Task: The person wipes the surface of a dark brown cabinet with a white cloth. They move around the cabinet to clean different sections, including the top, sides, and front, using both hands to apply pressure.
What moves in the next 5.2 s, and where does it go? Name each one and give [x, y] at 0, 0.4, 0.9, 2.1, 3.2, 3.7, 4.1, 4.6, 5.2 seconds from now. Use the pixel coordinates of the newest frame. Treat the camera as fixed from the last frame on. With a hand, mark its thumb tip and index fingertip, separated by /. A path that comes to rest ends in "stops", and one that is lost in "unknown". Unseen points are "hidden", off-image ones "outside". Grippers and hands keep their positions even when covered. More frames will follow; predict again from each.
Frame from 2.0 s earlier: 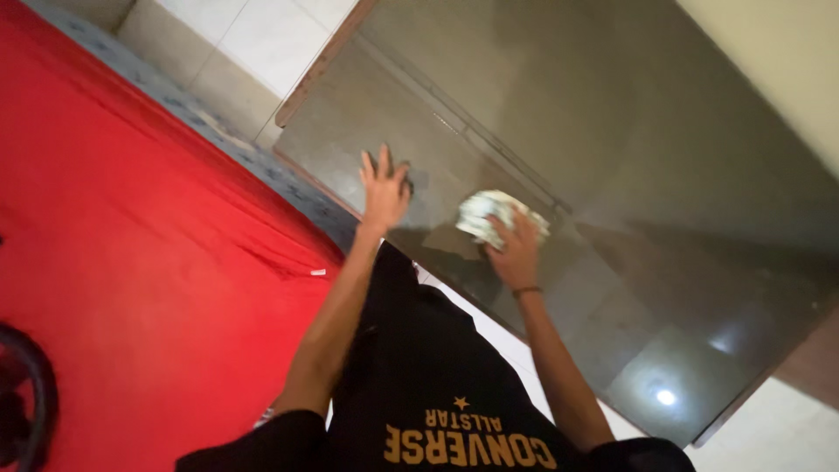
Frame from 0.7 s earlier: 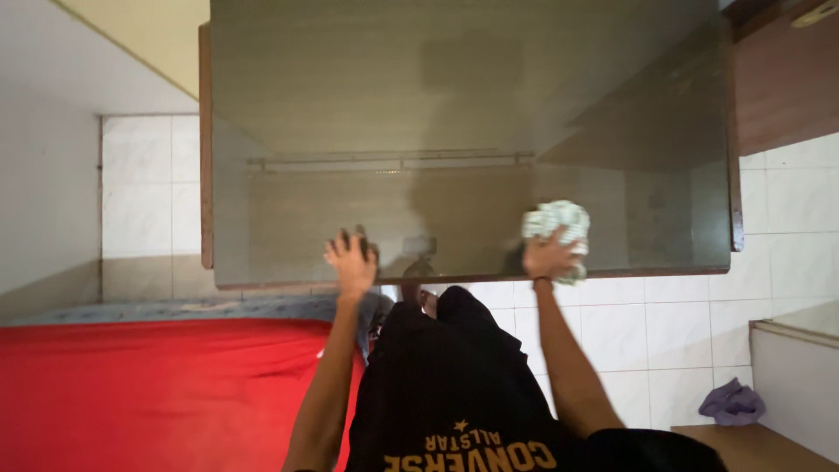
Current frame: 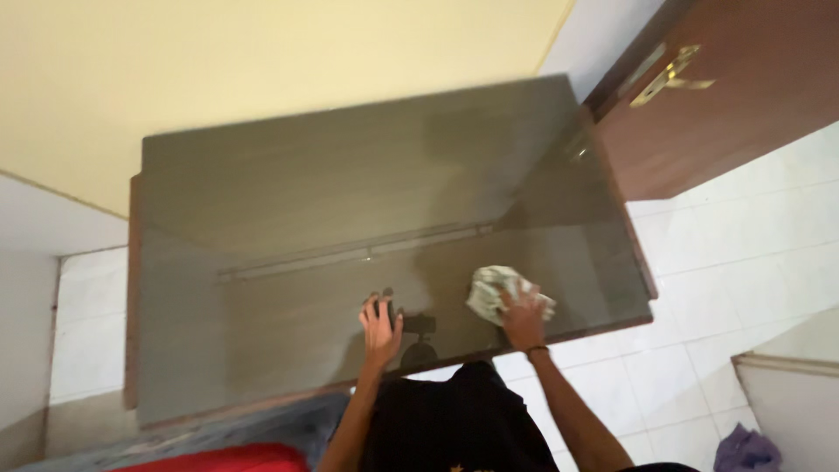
white cloth with green checks: [506, 294] [559, 252] [599, 203] [482, 166] [570, 226] [620, 257] [629, 274] [566, 279] [621, 286]
left hand: [400, 316]/[388, 296] [442, 304]/[420, 276] [439, 295]/[417, 272] [480, 240]/[461, 220] [489, 240]/[471, 218] [480, 259]/[468, 236] [480, 269]/[474, 246] [466, 297]/[465, 287] [446, 298]/[448, 288]
right hand: [495, 305]/[500, 279] [541, 255]/[557, 233] [585, 212]/[600, 192] [475, 190]/[474, 160] [558, 245]/[564, 219] [602, 278]/[609, 256] [612, 296]/[621, 271] [544, 300]/[555, 274] [606, 306]/[620, 287]

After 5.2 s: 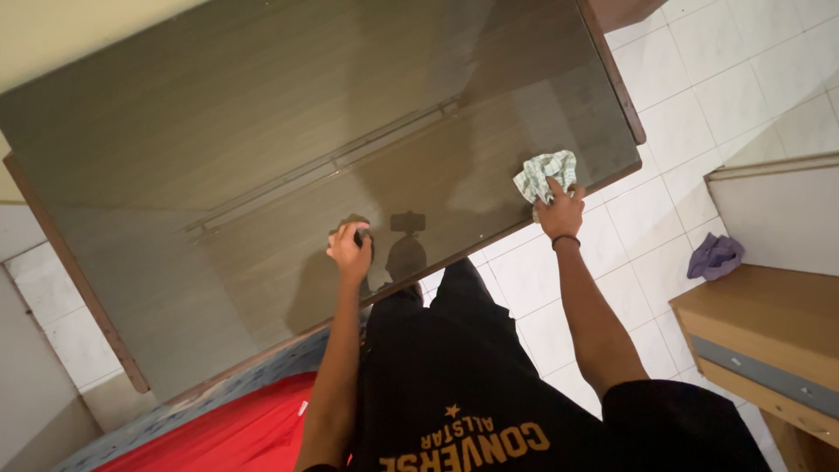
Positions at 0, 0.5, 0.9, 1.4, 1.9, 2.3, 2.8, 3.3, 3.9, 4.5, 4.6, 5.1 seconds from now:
white cloth with green checks: [547, 178] [428, 219] [556, 106] [443, 107] [470, 47] outside [368, 156] [505, 68] outside [330, 98] [382, 45] [573, 157]
left hand: [366, 237]/[366, 227] [383, 213]/[384, 206] [404, 200]/[381, 183] [404, 206]/[370, 193] [401, 195]/[366, 190] [403, 196]/[368, 188] [408, 208]/[372, 197] [408, 202]/[372, 191] [423, 205]/[377, 189] [312, 187]/[279, 179] [312, 186]/[279, 175] [337, 187]/[286, 171]
right hand: [535, 203]/[546, 179] [433, 242]/[424, 223] [545, 138]/[555, 106] [455, 130]/[438, 107] [467, 74]/[456, 51] [460, 3]/outside [385, 185]/[362, 169] [494, 95]/[493, 65] [435, 2]/outside [354, 120]/[324, 110] [392, 81]/[373, 51] [548, 174]/[563, 148]

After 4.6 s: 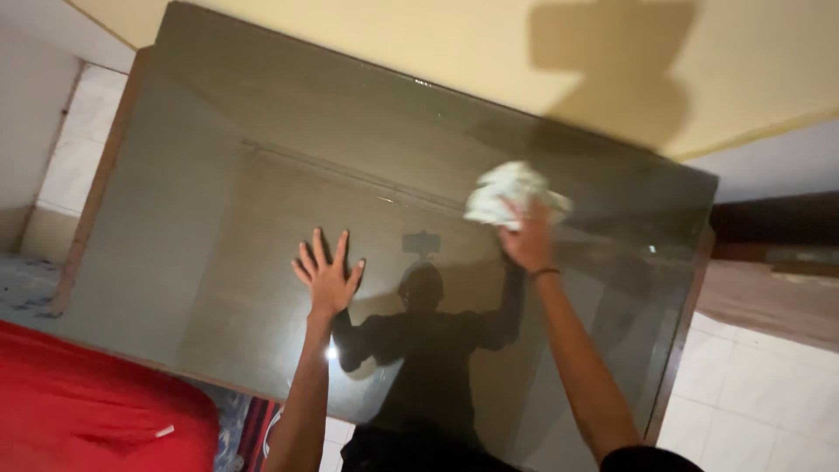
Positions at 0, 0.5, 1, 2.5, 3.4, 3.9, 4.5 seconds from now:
white cloth with green checks: [514, 197] [606, 421] [576, 435] [472, 317] [385, 308] [155, 304] [108, 229]
left hand: [363, 262]/[344, 232] [385, 279]/[352, 235] [349, 310]/[345, 278] [199, 269]/[171, 251] [169, 379]/[135, 362] [95, 342]/[79, 331] [24, 262]/[28, 258]
right hand: [499, 228]/[503, 197] [574, 415]/[603, 404] [540, 419]/[576, 409] [452, 317]/[466, 297] [367, 325]/[375, 294] [158, 342]/[137, 310] [130, 256]/[90, 236]

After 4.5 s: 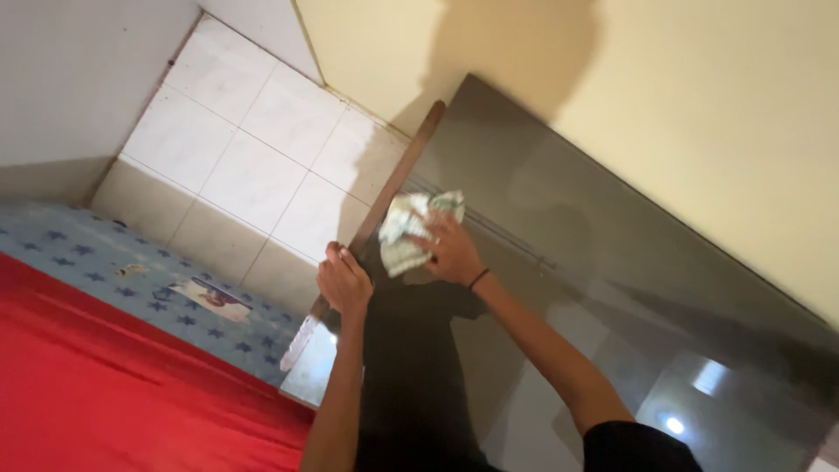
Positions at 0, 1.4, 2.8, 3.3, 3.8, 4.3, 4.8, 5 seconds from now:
white cloth with green checks: [416, 229] [503, 320] outside outside [780, 353] outside [829, 286] [805, 269]
left hand: [344, 249]/[337, 243] [396, 283]/[363, 260] [651, 460]/[667, 435] [666, 442]/[674, 417] [637, 401]/[628, 377] [640, 394]/[624, 370] [648, 399]/[632, 371] [653, 405]/[636, 376]
right hand: [425, 258]/[405, 235] [488, 347]/[492, 321] outside outside [759, 373]/[771, 354] [813, 295]/outside [799, 298]/[825, 276] [770, 267]/[796, 256]

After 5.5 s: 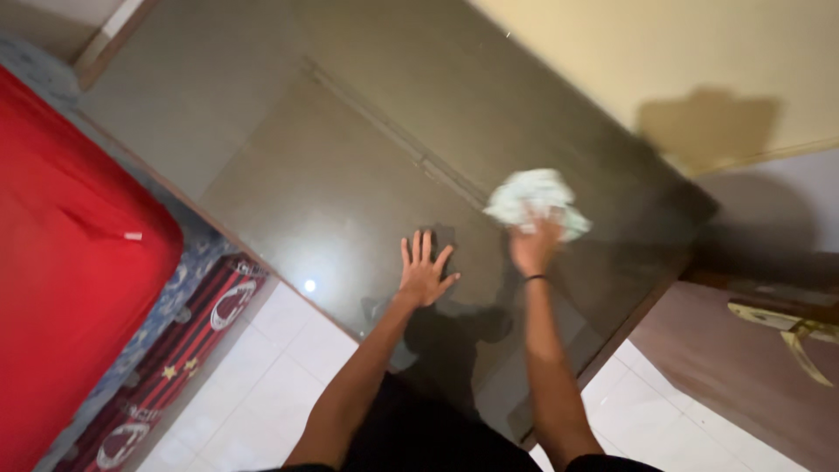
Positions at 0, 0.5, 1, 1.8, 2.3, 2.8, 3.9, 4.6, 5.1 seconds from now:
white cloth with green checks: [536, 203] [453, 317] [565, 419] [429, 343] [448, 346] [327, 286] [185, 164] [130, 87] [101, 79]
left hand: [457, 276]/[450, 245] [438, 292]/[442, 264] [376, 318]/[383, 307] [368, 314]/[376, 307] [293, 296]/[304, 278] [224, 281]/[229, 255] [99, 234]/[88, 215] [11, 74]/outside [95, 67]/[106, 36]
right hand: [511, 227]/[524, 202] [447, 348]/[442, 324] [544, 413]/[571, 407] [402, 358]/[415, 344] [433, 351]/[452, 341] [314, 304]/[320, 286] [181, 196]/[176, 175] [105, 104]/[115, 89] [76, 93]/[93, 83]

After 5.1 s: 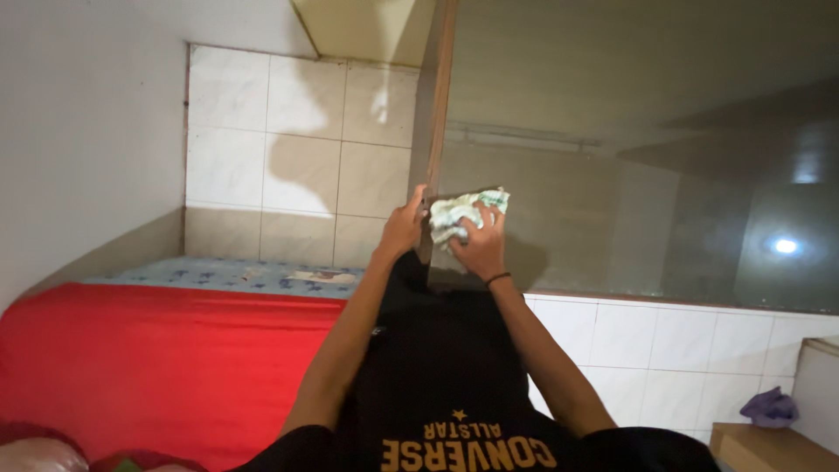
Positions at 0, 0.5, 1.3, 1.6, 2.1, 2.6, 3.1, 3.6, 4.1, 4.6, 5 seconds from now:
white cloth with green checks: [464, 215] [433, 223] [429, 236] [431, 239] [486, 238] [493, 213] [582, 238] [430, 196] [439, 168] [474, 155] [476, 98]
left hand: [424, 212]/[421, 183] [406, 187]/[405, 161] [399, 186]/[399, 160] [404, 192]/[404, 167] [419, 201]/[404, 170] [419, 199]/[409, 169] [420, 189]/[412, 163] [403, 143]/[396, 129] [416, 153]/[401, 126] [399, 138]/[395, 124] [400, 138]/[394, 124]
right hand: [451, 238]/[459, 222] [418, 244]/[421, 230] [419, 257]/[424, 244] [423, 261]/[428, 242] [477, 255]/[486, 236] [471, 228]/[479, 212] [557, 247]/[576, 234] [420, 226]/[419, 210] [428, 194]/[426, 172] [456, 175]/[461, 151] [457, 118]/[462, 93]

